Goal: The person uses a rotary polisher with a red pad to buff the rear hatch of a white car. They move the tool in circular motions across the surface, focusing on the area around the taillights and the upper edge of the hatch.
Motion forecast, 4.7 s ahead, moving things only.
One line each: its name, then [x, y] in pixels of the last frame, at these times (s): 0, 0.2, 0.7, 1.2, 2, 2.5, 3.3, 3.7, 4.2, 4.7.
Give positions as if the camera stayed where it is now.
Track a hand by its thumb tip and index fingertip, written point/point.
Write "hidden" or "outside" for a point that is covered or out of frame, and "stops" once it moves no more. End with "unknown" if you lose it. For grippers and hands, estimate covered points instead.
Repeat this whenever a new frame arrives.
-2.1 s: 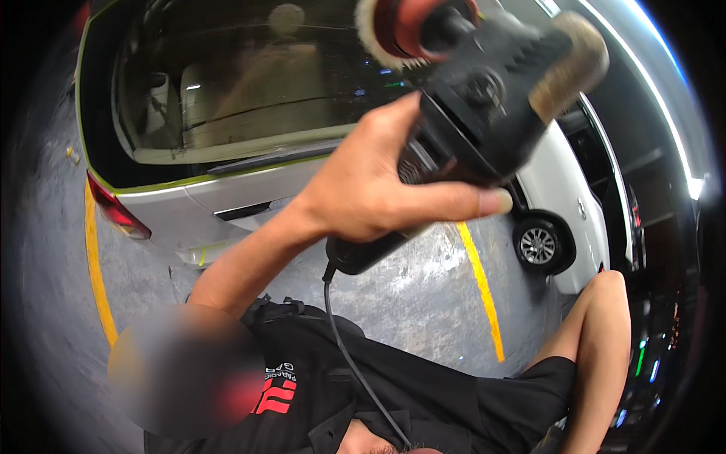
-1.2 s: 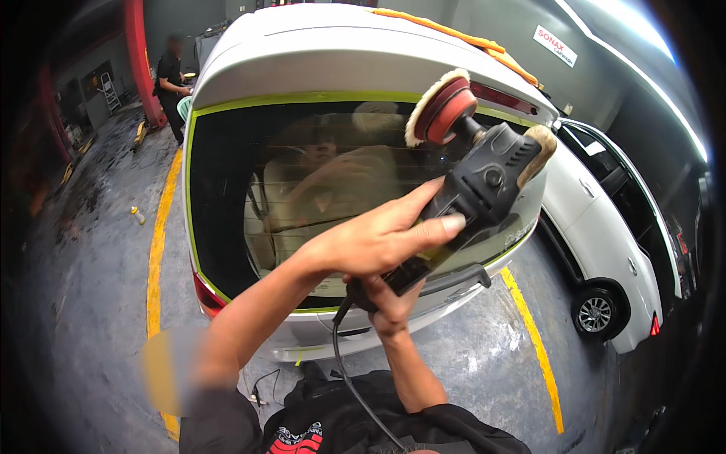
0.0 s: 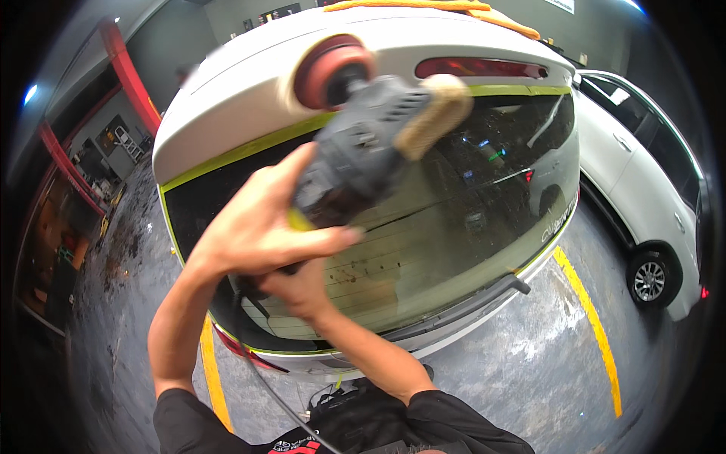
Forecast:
black rotary polisher with red pad: [346, 165] [413, 135] [217, 201] [282, 186] [378, 176] [490, 140] [445, 147] [521, 130] [379, 175] [438, 154]
left hand: [351, 240]/[340, 148] [413, 210]/[388, 136] [228, 276]/[219, 202] [279, 260]/[273, 180] [355, 234]/[338, 171] [471, 181]/[438, 137] [455, 203]/[417, 142] [517, 174]/[482, 128] [392, 238]/[354, 169] [443, 212]/[406, 153]
right hand: [254, 270]/[261, 236] [303, 236]/[317, 195] [190, 303]/[193, 284] [212, 285]/[219, 254] [255, 254]/[265, 215] [380, 198]/[369, 167] [325, 234]/[320, 190] [441, 185]/[425, 152] [265, 285]/[263, 237] [316, 241]/[312, 198]

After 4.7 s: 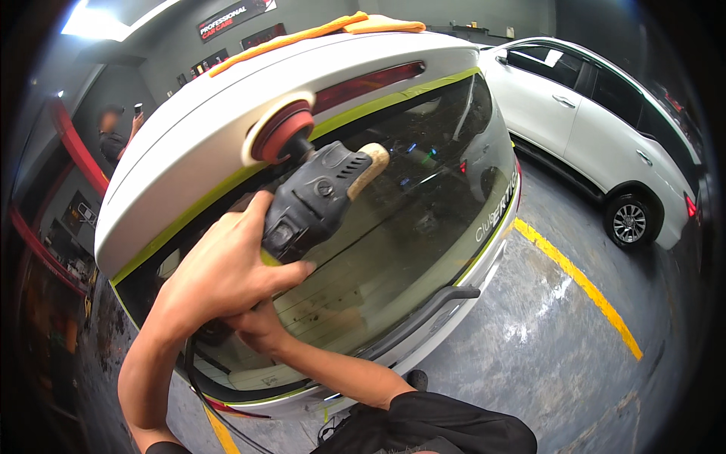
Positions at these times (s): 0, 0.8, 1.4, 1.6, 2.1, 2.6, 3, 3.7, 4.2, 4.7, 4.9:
black rotary polisher with red pad: [304, 208] [399, 146] [406, 144] [412, 139] [389, 156] [374, 165] [410, 146] [451, 126] [437, 135] [404, 147] [424, 139]
left hand: [304, 271]/[267, 220] [401, 194]/[359, 151] [413, 188]/[373, 156] [422, 181]/[382, 149] [404, 199]/[361, 163] [384, 204]/[349, 159] [406, 178]/[375, 149] [448, 160]/[411, 134] [436, 171]/[396, 139] [411, 184]/[370, 151] [431, 176]/[387, 142]
right hand: [218, 313]/[214, 275] [318, 236]/[303, 204] [325, 230]/[313, 199] [336, 220]/[322, 189] [307, 258]/[290, 221] [281, 273]/[266, 230] [322, 223]/[303, 192] [407, 181]/[378, 151] [383, 206]/[349, 177] [330, 242]/[305, 208] [359, 217]/[326, 188]

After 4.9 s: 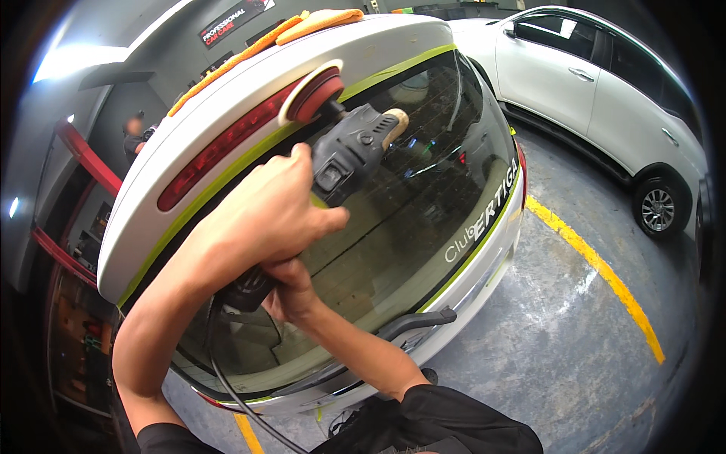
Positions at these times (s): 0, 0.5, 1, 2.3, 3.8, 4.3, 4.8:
black rotary polisher with red pad: [340, 161] [450, 124] [434, 134] [429, 89] [402, 102] [432, 92] [405, 102]
left hand: [338, 214]/[292, 177] [472, 185]/[420, 156] [487, 146]/[456, 140] [475, 87]/[441, 89] [449, 94]/[406, 99] [469, 91]/[436, 96] [455, 96]/[414, 96]
right hand: [267, 264]/[244, 232] [407, 245]/[387, 212] [472, 257]/[456, 229] [492, 178]/[468, 157] [473, 188]/[432, 139] [497, 184]/[465, 145] [480, 183]/[442, 154]

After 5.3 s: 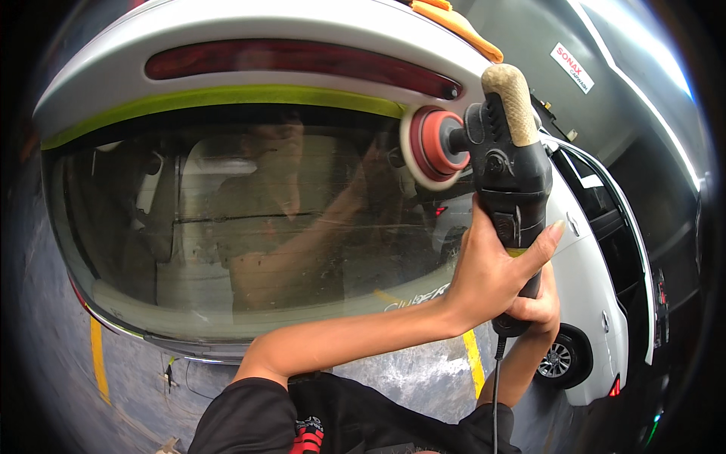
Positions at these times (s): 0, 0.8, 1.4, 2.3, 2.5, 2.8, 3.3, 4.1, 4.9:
black rotary polisher with red pad: [510, 191] [507, 181] [506, 182] [515, 170] [501, 167] [498, 157] [492, 162] [500, 161] [491, 160]
left hand: [557, 233]/[521, 190] [560, 231]/[522, 184] [558, 235]/[507, 181] [569, 227]/[532, 183] [565, 226]/[526, 181] [564, 223]/[527, 175] [559, 223]/[517, 173] [565, 215]/[528, 176] [563, 215]/[523, 178]
right hand: [509, 300]/[493, 250] [512, 301]/[490, 242] [502, 301]/[482, 240] [512, 305]/[497, 248] [506, 308]/[486, 244] [506, 306]/[485, 237] [499, 311]/[478, 246] [508, 313]/[488, 250] [504, 316]/[481, 248]

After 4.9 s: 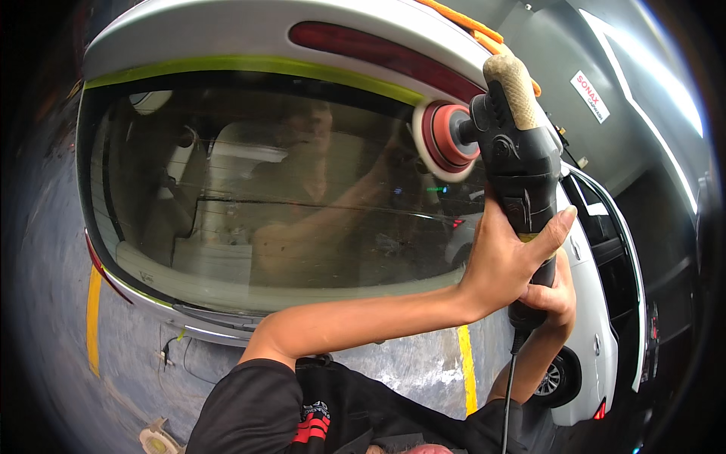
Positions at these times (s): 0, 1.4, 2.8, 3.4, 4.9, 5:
black rotary polisher with red pad: [522, 177] [514, 166] [595, 287] [617, 311] [570, 197] [564, 193]
left hand: [568, 219]/[542, 193] [567, 218]/[533, 176] [572, 346]/[539, 274] [564, 383]/[554, 281] [573, 229]/[537, 193] [569, 225]/[534, 194]
right hand: [523, 292]/[506, 242] [518, 286]/[500, 226] [516, 364]/[539, 314] [505, 360]/[529, 315] [506, 328]/[527, 273] [506, 318]/[525, 265]

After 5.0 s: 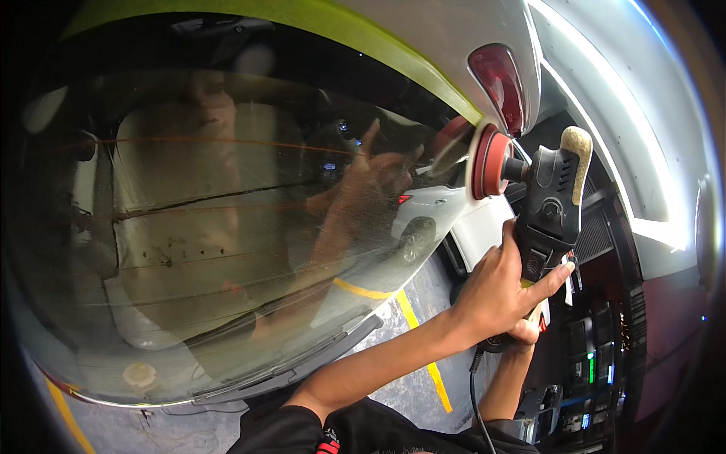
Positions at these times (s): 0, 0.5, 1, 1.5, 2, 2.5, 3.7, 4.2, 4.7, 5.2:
black rotary polisher with red pad: [547, 227] [526, 226] [517, 246] [496, 243] [482, 232] [479, 220] [497, 214] [495, 208] [492, 206] [497, 201]
left hand: [564, 272]/[526, 227] [548, 269]/[513, 230] [534, 289]/[508, 244] [510, 282]/[487, 233] [501, 268]/[477, 216] [500, 263]/[474, 214] [518, 257]/[494, 213] [513, 251]/[491, 203] [510, 249]/[484, 201] [516, 236]/[492, 198]
right hand: [508, 312]/[501, 262] [490, 313]/[483, 264] [482, 329]/[490, 265] [471, 308]/[470, 251] [467, 282]/[460, 236] [467, 275]/[460, 231] [488, 280]/[480, 229] [485, 272]/[479, 227] [478, 266]/[473, 224] [484, 257]/[476, 212]

